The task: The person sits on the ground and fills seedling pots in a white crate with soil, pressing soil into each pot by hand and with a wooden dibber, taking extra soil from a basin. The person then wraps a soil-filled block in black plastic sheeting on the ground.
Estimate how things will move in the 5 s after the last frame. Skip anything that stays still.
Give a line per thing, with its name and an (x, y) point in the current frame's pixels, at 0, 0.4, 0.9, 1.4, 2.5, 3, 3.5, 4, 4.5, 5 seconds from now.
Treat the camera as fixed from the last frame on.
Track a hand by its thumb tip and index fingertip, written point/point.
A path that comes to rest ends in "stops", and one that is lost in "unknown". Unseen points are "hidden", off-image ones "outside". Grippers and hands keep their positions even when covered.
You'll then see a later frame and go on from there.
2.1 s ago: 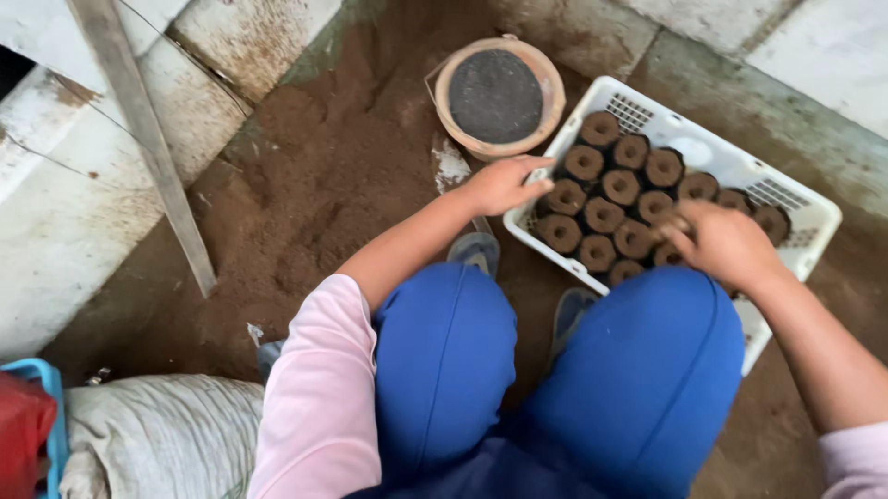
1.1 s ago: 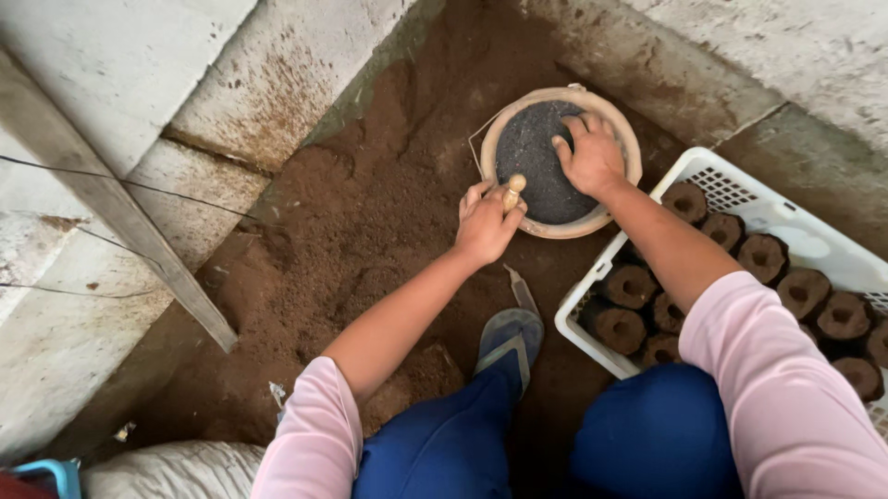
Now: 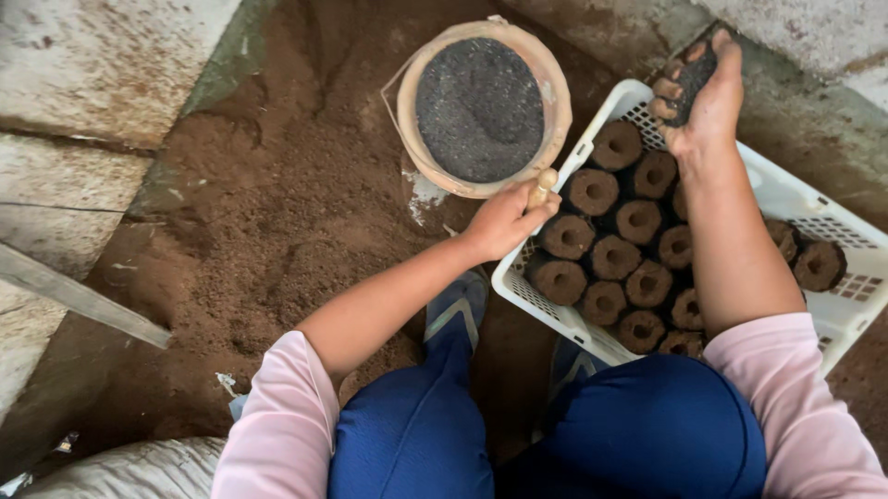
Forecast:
wooden dibber: (541, 190) (531, 191) (527, 190) (532, 186) (529, 175) (524, 171) (522, 166) (521, 161) (512, 152) (504, 128)
left hand: (554, 208)/(554, 199) (543, 206)/(542, 200) (537, 203)/(543, 194) (542, 200)/(547, 189) (542, 186)/(546, 179) (538, 182)/(542, 174) (536, 178)/(539, 171) (535, 174)/(535, 170) (524, 164)/(525, 156) (518, 142)/(512, 141)
right hand: (724, 29)/(698, 56) (710, 51)/(687, 74) (701, 50)/(677, 75) (703, 46)/(682, 65) (747, 78)/(731, 101) (729, 76)/(716, 101) (726, 65)/(707, 96) (798, 84)/(761, 115) (766, 104)/(730, 126) (742, 105)/(708, 124)

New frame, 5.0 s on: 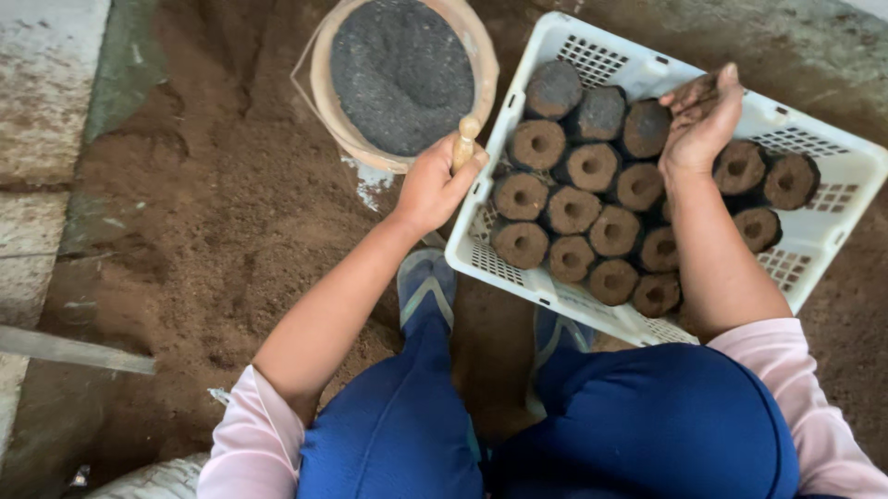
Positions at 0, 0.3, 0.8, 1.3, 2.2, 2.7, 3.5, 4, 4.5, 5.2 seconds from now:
wooden dibber: (463, 144) (375, 113) (385, 136) (385, 138) (397, 122) (469, 156) (494, 139) (494, 140) (492, 134) (371, 139)
left hand: (481, 160)/(476, 157) (397, 117)/(384, 98) (395, 140)/(414, 146) (400, 143)/(415, 149) (419, 112)/(396, 75) (479, 155)/(501, 147) (511, 143)/(528, 140) (510, 143)/(526, 138) (510, 136)/(526, 137) (384, 134)/(391, 101)
right hand: (742, 70)/(703, 95) (638, 31)/(619, 54) (421, 95)/(426, 71) (445, 41)/(451, 67) (796, 66)/(757, 89) (779, 63)/(747, 92) (845, 112)/(798, 132) (838, 110)/(791, 132) (835, 99)/(790, 127) (415, 69)/(423, 53)

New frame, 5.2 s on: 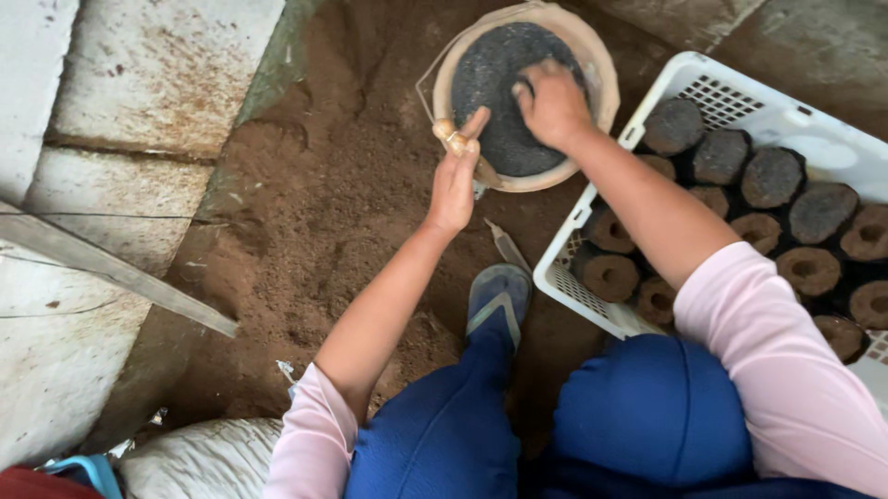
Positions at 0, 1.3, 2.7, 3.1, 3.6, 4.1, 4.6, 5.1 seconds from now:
wooden dibber: (458, 146) (603, 163) (596, 169) (597, 168) (597, 169) (596, 163) (481, 149) (444, 150)
left hand: (473, 142)/(483, 111) (623, 175)/(629, 135) (625, 177)/(629, 141) (626, 178)/(628, 141) (625, 177)/(626, 140) (620, 174)/(627, 145) (504, 147)/(497, 119) (456, 149)/(463, 122)
right hand: (510, 83)/(520, 68) outside outside outside outside outside (750, 52)/(734, 80) (470, 94)/(477, 70)

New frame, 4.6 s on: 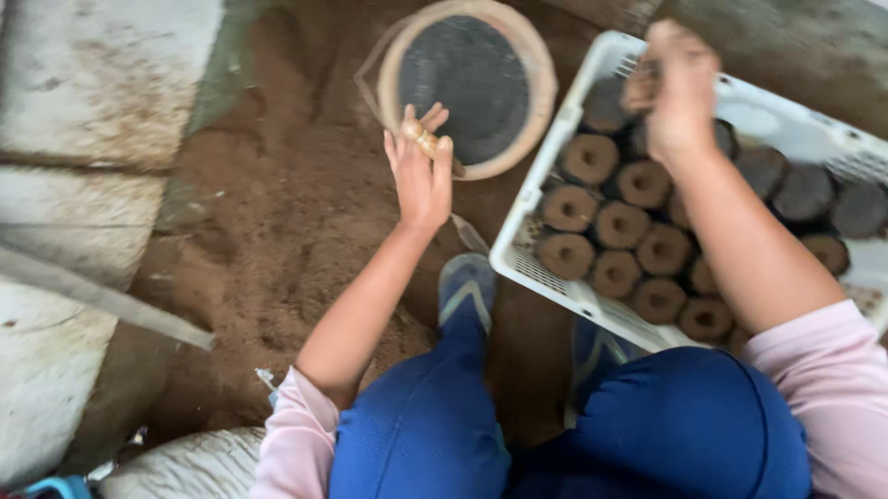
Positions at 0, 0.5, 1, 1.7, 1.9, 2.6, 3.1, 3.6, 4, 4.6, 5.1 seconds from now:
wooden dibber: (427, 143) (393, 147) (409, 144) (497, 192) (477, 187) (498, 207) (521, 204) (521, 209) (445, 184) (432, 186) (524, 197)
left hand: (448, 139)/(440, 113) (404, 145)/(410, 118) (423, 142)/(423, 112) (515, 197)/(513, 150) (491, 186)/(491, 136) (509, 210)/(532, 187) (536, 207)/(548, 171) (537, 213)/(549, 176) (460, 179)/(465, 146) (445, 182)/(455, 148) (540, 201)/(558, 169)
right hand: (664, 30)/(655, 58) (417, 92)/(423, 69) (489, 14)/(489, 41) (655, 62)/(641, 88) (652, 69)/(637, 92) (682, 78)/(672, 105) (713, 117)/(704, 138) (702, 98)/(693, 135) (476, 76)/(487, 57) (467, 51)/(462, 72) (742, 114)/(721, 134)

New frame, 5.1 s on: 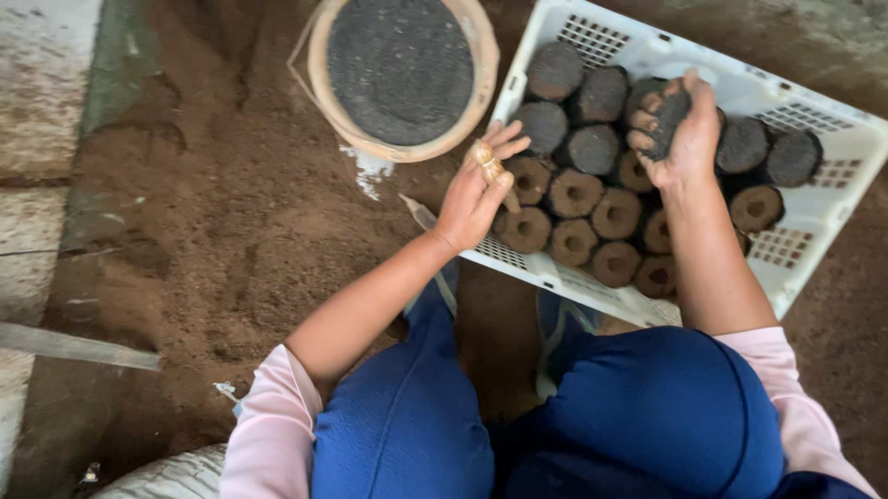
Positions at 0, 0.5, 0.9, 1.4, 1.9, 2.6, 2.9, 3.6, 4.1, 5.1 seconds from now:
wooden dibber: (493, 171) (486, 176) (486, 177) (486, 178) (487, 179) (491, 181) (490, 175) (348, 147) (351, 146) (484, 154)
left hand: (510, 173)/(524, 139) (505, 176)/(516, 144) (505, 177)/(514, 145) (507, 179)/(515, 148) (508, 181)/(515, 150) (512, 183)/(519, 152) (511, 177)/(518, 145) (355, 138)/(349, 106) (358, 138)/(355, 104) (505, 157)/(511, 124)
right hand: (693, 71)/(674, 92) (720, 109)/(694, 123) (722, 101)/(698, 120) (797, 141)/(767, 158) (787, 142)/(763, 162) (808, 144)/(772, 176) (812, 106)/(771, 145) (408, 31)/(409, 7) (361, 71)/(377, 53) (820, 130)/(791, 149)

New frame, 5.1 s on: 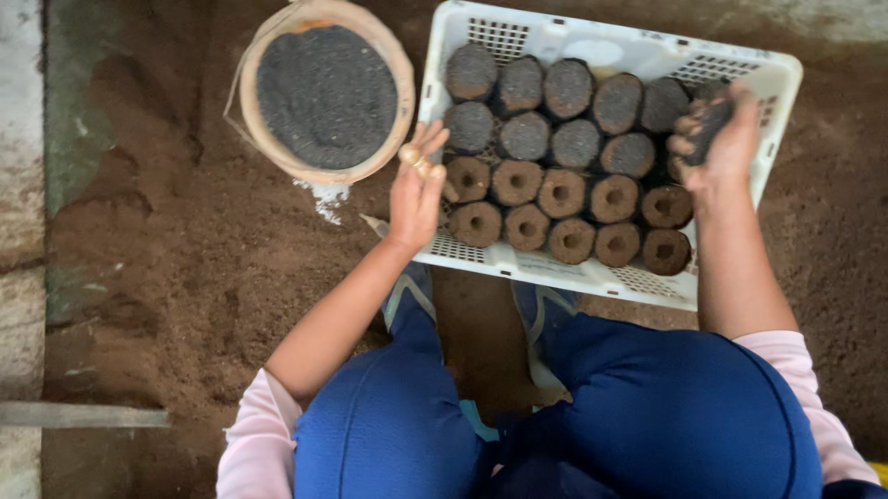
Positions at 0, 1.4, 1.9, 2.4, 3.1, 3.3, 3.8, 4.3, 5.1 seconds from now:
wooden dibber: (423, 168) (412, 173) (413, 170) (414, 169) (379, 151) (306, 152) (284, 172) (304, 173) (407, 200)
left hand: (442, 167)/(444, 135) (429, 167)/(432, 138) (430, 166)/(434, 137) (431, 166)/(435, 138) (390, 146)/(399, 115) (313, 142)/(314, 113) (287, 164)/(293, 139) (314, 163)/(309, 135) (423, 199)/(422, 164)
right hand: (743, 80)/(722, 103) (800, 94)/(770, 121) (741, 156)/(720, 172) (732, 156)/(714, 175) (599, 90)/(601, 118) (451, 85)/(459, 103) (333, 93)/(343, 78) (367, 22)/(373, 43) (499, 92)/(497, 117)

